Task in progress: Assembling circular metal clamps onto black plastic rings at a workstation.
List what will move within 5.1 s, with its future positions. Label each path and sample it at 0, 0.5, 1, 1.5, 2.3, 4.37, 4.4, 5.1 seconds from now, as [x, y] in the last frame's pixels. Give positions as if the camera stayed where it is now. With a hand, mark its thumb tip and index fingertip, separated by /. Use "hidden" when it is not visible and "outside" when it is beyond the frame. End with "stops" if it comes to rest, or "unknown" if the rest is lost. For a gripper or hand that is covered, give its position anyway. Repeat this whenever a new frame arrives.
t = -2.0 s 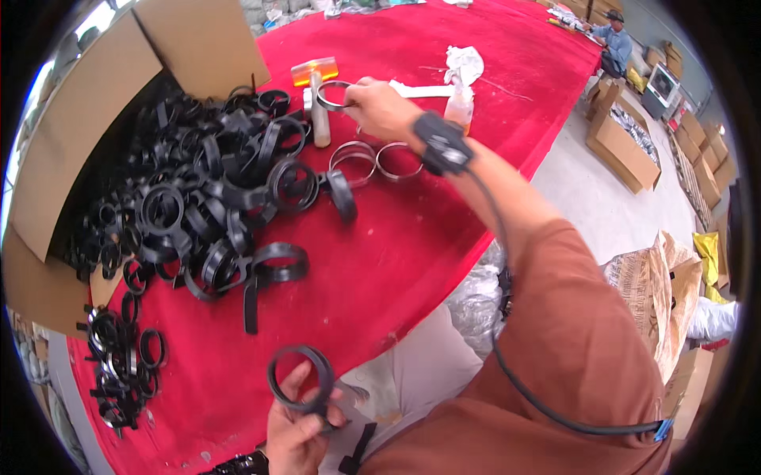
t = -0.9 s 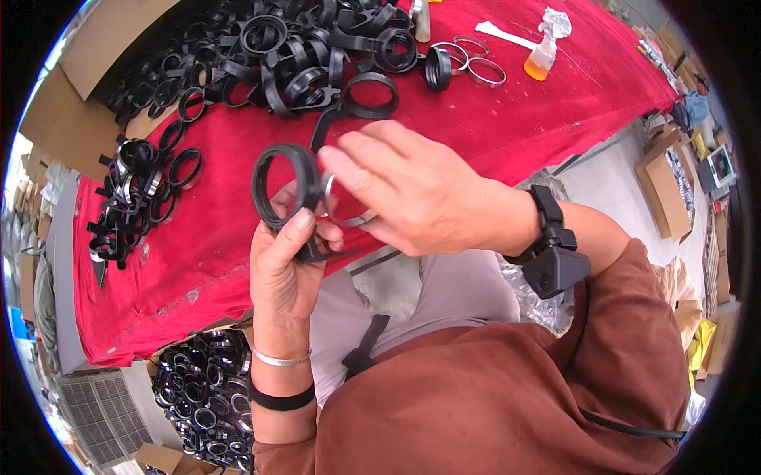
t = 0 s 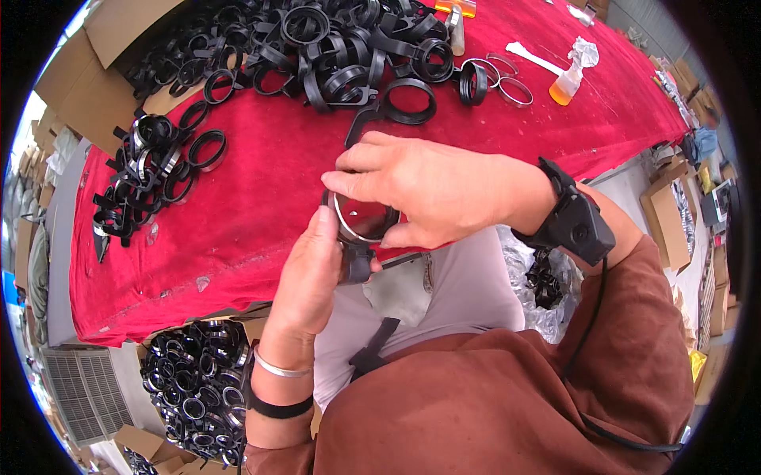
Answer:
black plastic ring with tab: [357, 214] [359, 231] [340, 228] [343, 230] [144, 138] hidden hidden hidden
silver metal ring: [365, 211] [365, 231] [363, 225] [349, 230] [144, 136] hidden hidden hidden
silver metal ring: [515, 91] [515, 91] [515, 91] [515, 91] [515, 91] [497, 142] [496, 142] [485, 163]
left hand: [322, 206]/[358, 198] [314, 211]/[348, 190] [293, 215]/[318, 186] [302, 214]/[321, 189] [175, 160]/[163, 119] [335, 226]/[386, 223] [335, 228]/[385, 225] [347, 222]/[381, 205]
right hand: [388, 236]/[332, 182] [394, 250]/[333, 204] [389, 244]/[340, 185] [378, 260]/[323, 199] [265, 130]/[252, 105] [501, 159]/[508, 119] [499, 162]/[508, 122] [499, 189]/[493, 129]

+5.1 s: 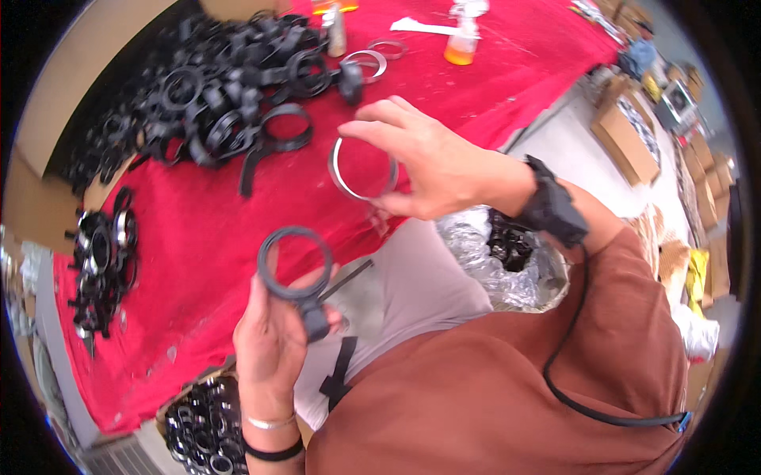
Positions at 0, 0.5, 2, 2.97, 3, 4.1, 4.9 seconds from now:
silver metal ring: [364, 166] [283, 263] hidden hidden hidden hidden hidden
black plastic ring with tab: [285, 127] [285, 127] [258, 258] [299, 282] [298, 283] [305, 270] [314, 277]
silver metal ring: [386, 49] [386, 49] [386, 49] [412, 136] [412, 138] [387, 183] [310, 280]
left hand: [248, 274]/[281, 243] [248, 267]/[290, 247] [195, 286]/[253, 282] [318, 312]/[314, 266] [317, 309]/[311, 265] [252, 275]/[286, 240] [297, 284]/[301, 265]
right hand: [388, 186]/[351, 132] [326, 273]/[272, 222] [323, 162]/[297, 135] [411, 157]/[430, 115] [412, 160]/[429, 117] [409, 218]/[368, 148] [333, 306]/[279, 268]

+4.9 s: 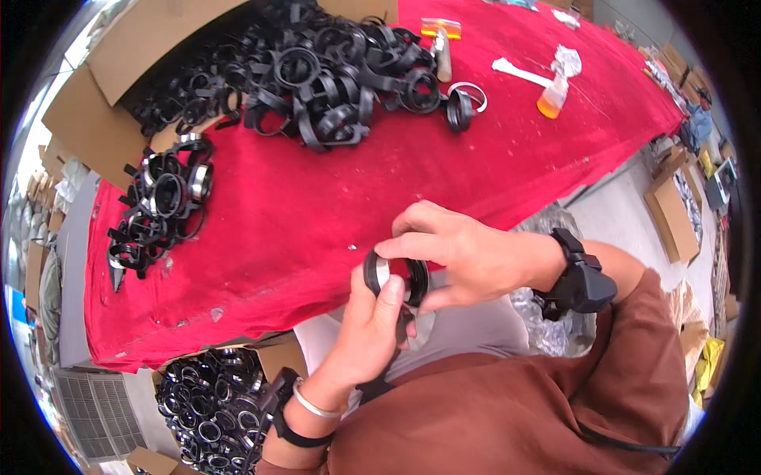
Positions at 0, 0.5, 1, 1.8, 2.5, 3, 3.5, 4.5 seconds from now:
black plastic ring with tab: [395, 277] [349, 274] hidden hidden hidden hidden hidden hidden
silver metal ring: [400, 277] [319, 271] hidden hidden hidden hidden hidden hidden
black plastic ring with tab: hidden hidden hidden hidden [269, 160] [317, 140] [325, 157] [315, 154]
silver metal ring: [467, 99] [467, 99] [467, 99] [467, 99] [470, 95] [445, 130] [325, 203] [334, 248]
black plastic ring with tab: hidden hidden hidden hidden [264, 149] [274, 137] stops
silver metal ring: [468, 96] [468, 96] [468, 96] [468, 96] [470, 94] [447, 127] [459, 136] [504, 138]
left hand: [392, 276]/[392, 262] [347, 288]/[344, 274] [158, 203]/[145, 198] [227, 203]/[246, 204] [243, 156]/[260, 167] [342, 160]/[330, 149] [345, 189]/[342, 180] [341, 209]/[312, 185]
right hand: [421, 304]/[388, 257] [314, 210]/[345, 246] [265, 164]/[265, 149] [256, 161]/[261, 151] [478, 91]/[487, 88] [435, 136]/[434, 137] [472, 130]/[469, 128] [364, 305]/[339, 212]

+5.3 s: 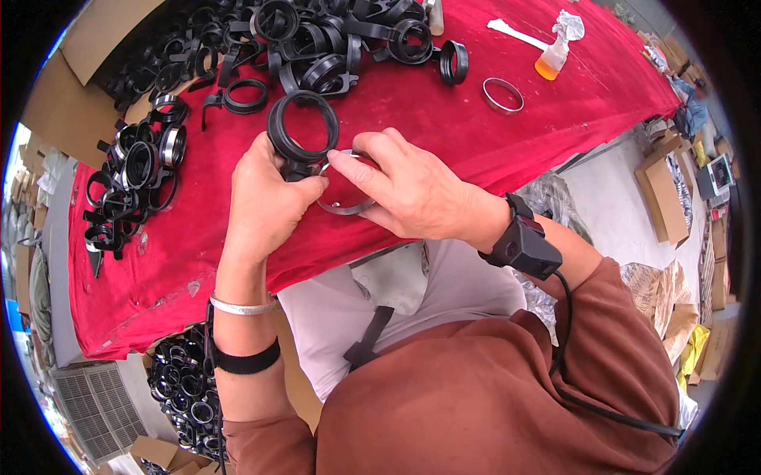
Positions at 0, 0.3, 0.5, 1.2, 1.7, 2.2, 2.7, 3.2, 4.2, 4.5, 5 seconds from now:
black plastic ring with tab: [302, 126] [297, 143] [314, 161] [316, 170] [157, 149] hidden hidden hidden hidden hidden hidden
silver metal ring: [345, 183] [376, 148] [340, 148] [315, 166] [158, 148] hidden hidden hidden hidden hidden hidden
black plastic ring with tab: [245, 96] [245, 96] [245, 96] [245, 96] [245, 96] [236, 139] [318, 215] [339, 229] [357, 230] [367, 211] [367, 211]
silver metal ring: [503, 95] [503, 95] [503, 95] [503, 95] [503, 95] [503, 95] [494, 92] [502, 100] [487, 120] [430, 168] [377, 210]
left hand: [324, 179]/[308, 146] [236, 155]/[292, 136] [263, 169]/[287, 140] [287, 181]/[284, 148] [144, 161]/[138, 143] [208, 147]/[228, 155] [281, 223]/[314, 219] [292, 221]/[334, 205] [313, 223]/[348, 201] [326, 207]/[355, 184] [321, 202]/[358, 186]
right hand: [374, 208]/[340, 155] [382, 185]/[379, 98] [355, 191]/[341, 109] [317, 110]/[321, 121] [243, 129]/[261, 114] [271, 175]/[246, 162] [486, 111]/[501, 72] [496, 124]/[501, 73] [508, 145]/[467, 105] [443, 210]/[424, 136] [401, 246]/[369, 172]

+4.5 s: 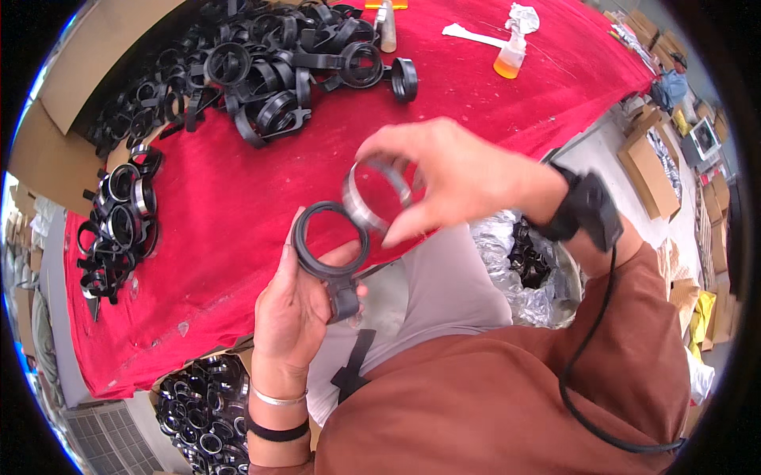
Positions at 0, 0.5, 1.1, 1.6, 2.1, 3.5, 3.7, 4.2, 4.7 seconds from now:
black plastic ring with tab: [331, 240] [324, 244] [317, 275] [200, 267] [131, 233] [132, 241] [137, 235] [145, 246] [158, 243]
silver metal ring: [377, 195] [325, 246] [309, 279] [192, 268] [128, 231] [127, 241] [132, 235] [142, 244] [154, 240]
left hand: [284, 244]/[314, 216] [277, 241]/[315, 218] [293, 295]/[288, 263] [179, 282]/[171, 265] [172, 255]/[140, 223] [179, 248]/[154, 218] [174, 254]/[151, 227] [142, 318]/[122, 310] [104, 307]/[90, 323]
right hand: [396, 235]/[372, 161] [358, 277]/[316, 209] [252, 194]/[285, 238] [181, 216]/[210, 246] [165, 139]/[157, 122] [209, 74]/[202, 76] [153, 126]/[149, 120] [169, 269]/[137, 253] [182, 268]/[143, 252]

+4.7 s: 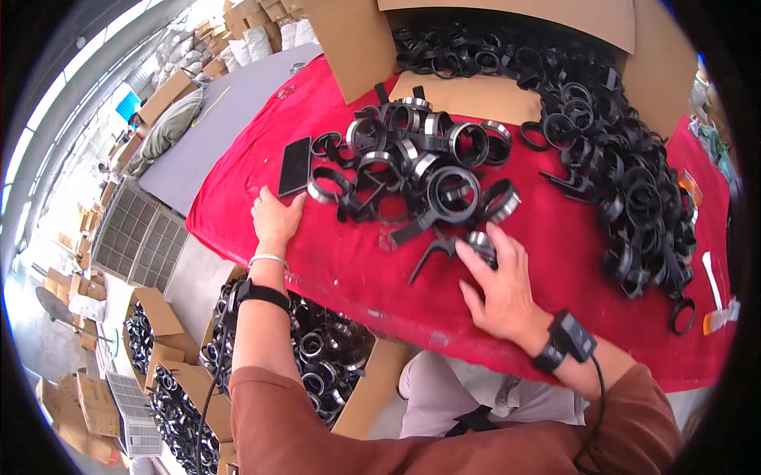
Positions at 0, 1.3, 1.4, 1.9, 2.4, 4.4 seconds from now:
black plastic ring with tab: [478, 251] [495, 253] [530, 195] [477, 184] [432, 130] hidden
silver metal ring: [480, 247] [497, 247] [530, 193] [477, 182] [432, 128] hidden
bunch of black rings with metal bands: [410, 166] [410, 166] [410, 166] [397, 165] [372, 160] [372, 160]
left hand: [300, 199]/[263, 192] [281, 206]/[257, 191] [357, 283]/[290, 229] [392, 247]/[330, 192] [345, 250]/[304, 217] [432, 223]/[420, 195]
right hand: [469, 286]/[461, 246] [513, 266]/[509, 242] [545, 199]/[545, 172] [478, 178]/[482, 166] [444, 109]/[449, 94] [623, 286]/[649, 257]

